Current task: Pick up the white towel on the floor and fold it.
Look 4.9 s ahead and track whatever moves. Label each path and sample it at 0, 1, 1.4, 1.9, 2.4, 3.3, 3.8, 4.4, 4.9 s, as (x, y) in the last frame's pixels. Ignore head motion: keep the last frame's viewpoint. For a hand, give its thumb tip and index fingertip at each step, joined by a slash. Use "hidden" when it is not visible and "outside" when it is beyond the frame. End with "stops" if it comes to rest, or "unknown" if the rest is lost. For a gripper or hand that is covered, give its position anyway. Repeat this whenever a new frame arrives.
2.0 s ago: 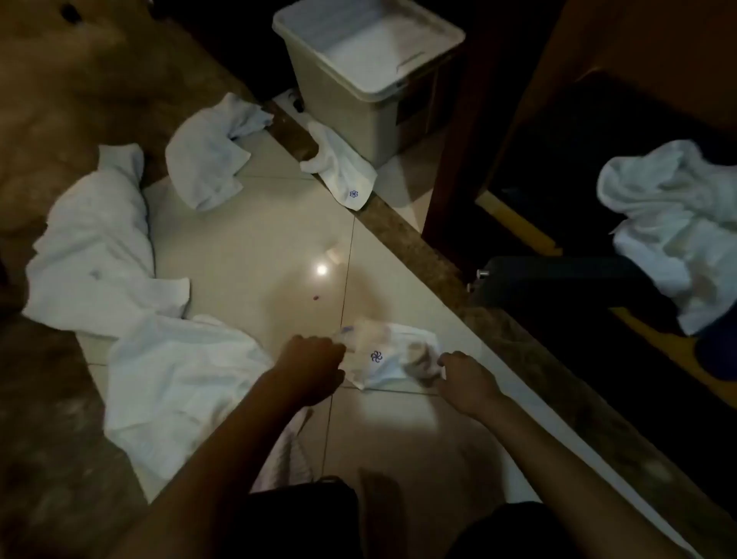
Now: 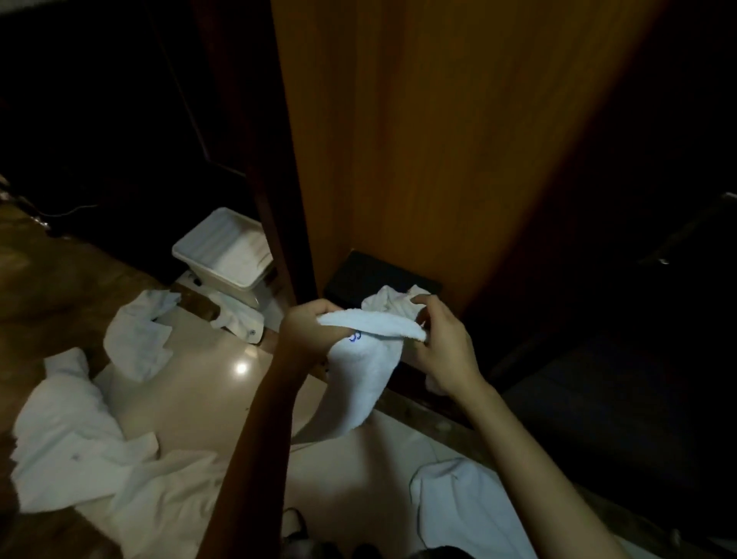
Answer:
small white towel with blue logo: (362, 367) (359, 281) (374, 275) (366, 303) (378, 285) (372, 276) (364, 295) (362, 298) (357, 286)
left hand: (340, 336)/(344, 324) (350, 255)/(342, 261) (372, 243)/(371, 212) (396, 242)/(415, 234) (392, 209)/(428, 240) (386, 226)/(401, 242) (373, 233)/(376, 253) (370, 243)/(382, 252) (371, 239)/(389, 248)
right hand: (407, 331)/(409, 302) (393, 267)/(376, 267) (388, 265)/(390, 272) (409, 260)/(406, 257) (404, 247)/(407, 249) (410, 253)/(419, 258) (423, 280)/(431, 281) (403, 287)/(387, 242) (380, 301)/(379, 259)

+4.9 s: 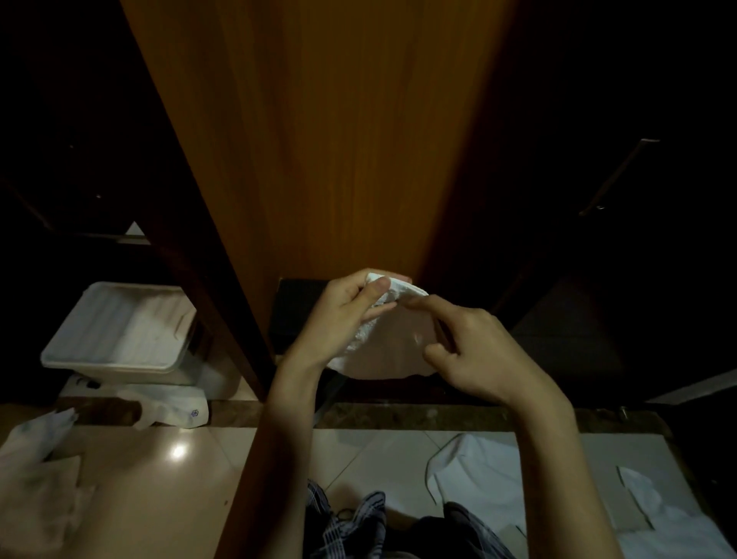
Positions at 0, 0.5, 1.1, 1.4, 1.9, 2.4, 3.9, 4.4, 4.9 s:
small white towel with blue logo: (389, 334) (393, 342) (418, 340) (417, 356) (418, 344) (440, 356) (370, 146) (379, 119) (390, 86)
left hand: (387, 277)/(410, 280) (404, 277)/(431, 276) (435, 280)/(448, 273) (439, 318)/(446, 281) (448, 345)/(441, 317) (449, 324)/(453, 314) (307, 106)/(334, 99) unknown
right hand: (423, 342)/(398, 295) (425, 316)/(423, 304) (445, 297)/(450, 296) (443, 304)/(447, 294) (461, 295)/(469, 259) (457, 269)/(473, 242) (428, 233)/(447, 198) unknown

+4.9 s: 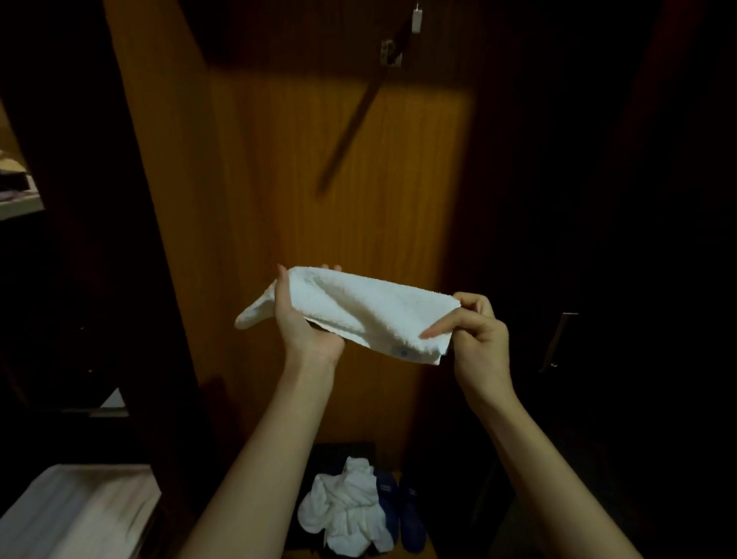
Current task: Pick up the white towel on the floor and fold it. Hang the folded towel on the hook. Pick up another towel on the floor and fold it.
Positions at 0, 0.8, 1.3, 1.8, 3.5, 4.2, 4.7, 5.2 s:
small white towel with blue logo: (355, 309) (340, 291) (344, 289) (351, 273) hidden (385, 75) (387, 90) (387, 90)
right hand: (449, 334)/(424, 332) (422, 331)/(407, 352) (390, 364)/(374, 369) (430, 314)/(420, 314) unknown

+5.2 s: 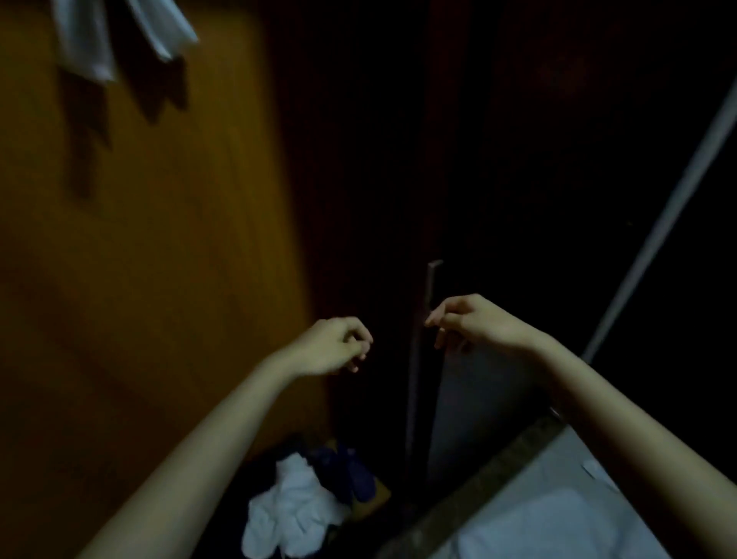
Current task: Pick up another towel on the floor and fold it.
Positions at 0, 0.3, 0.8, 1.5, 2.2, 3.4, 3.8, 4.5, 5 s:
left hand: (365, 340)/(372, 342) (522, 474)/(524, 475) outside outside outside outside outside (502, 469)/(501, 483) outside/(507, 534)
right hand: (436, 320)/(428, 328) (618, 461)/(611, 469) outside outside outside outside outside (594, 485)/(586, 452) (551, 521)/(539, 487)

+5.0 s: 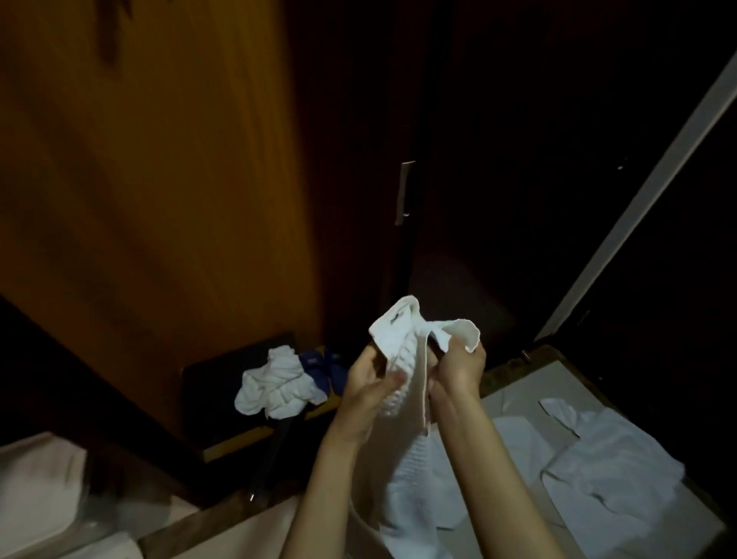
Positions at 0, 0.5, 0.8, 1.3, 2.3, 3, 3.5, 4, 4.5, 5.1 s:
white quilted towel: (403, 426) (354, 404) (335, 401) (322, 428) (335, 444) (339, 440) (323, 429) (322, 429) (328, 423) (293, 423)
left hand: (417, 366)/(402, 334) (350, 348)/(348, 335) (332, 345)/(327, 332) (310, 339)/(317, 339) (324, 344)/(348, 346) (316, 337)/(351, 345) (307, 342)/(332, 332) (304, 346)/(325, 334) (285, 342)/(302, 351) (219, 357)/(239, 362)
right hand: (444, 344)/(445, 328) (398, 347)/(431, 306) (351, 373)/(367, 355) (331, 369)/(309, 373) (336, 353)/(347, 370) (338, 342)/(344, 371) (317, 355)/(340, 318) (309, 378)/(341, 377) (342, 380)/(366, 363) (364, 370)/(362, 340)

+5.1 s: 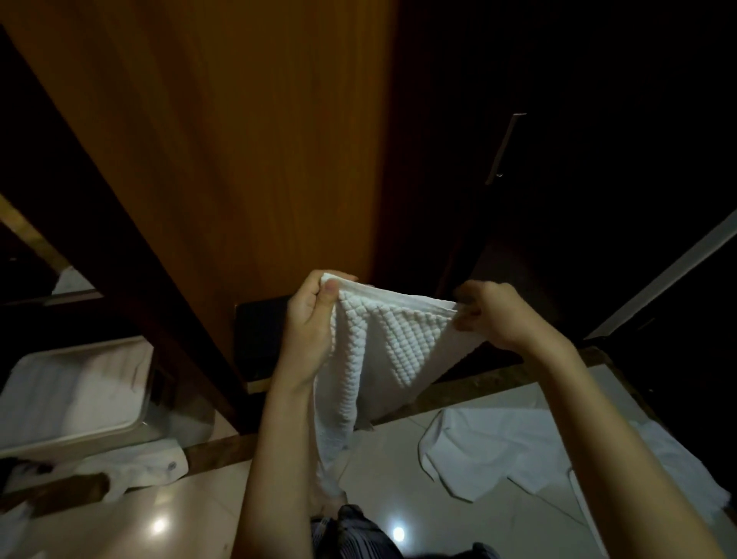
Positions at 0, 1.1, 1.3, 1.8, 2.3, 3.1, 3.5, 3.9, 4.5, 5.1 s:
white quilted towel: (380, 357) (383, 301) (379, 317) (360, 313) (329, 322) (392, 331) (397, 326) (402, 319) (382, 285) (394, 222)
left hand: (334, 275)/(354, 283) (308, 186)/(324, 189) (321, 200)/(331, 199) (299, 192)/(303, 187) (316, 197)/(329, 197) (365, 211)/(380, 199) (383, 201)/(399, 196) (390, 223)/(395, 189) (395, 149)/(388, 118) (390, 198)/(388, 174)
right hand: (454, 320)/(453, 291) (470, 200)/(470, 196) (468, 217)/(461, 213) (412, 263)/(381, 245) (381, 305)/(372, 303) (399, 220)/(384, 217) (405, 199)/(416, 215) (405, 200)/(415, 194) (415, 180)/(415, 162) outside

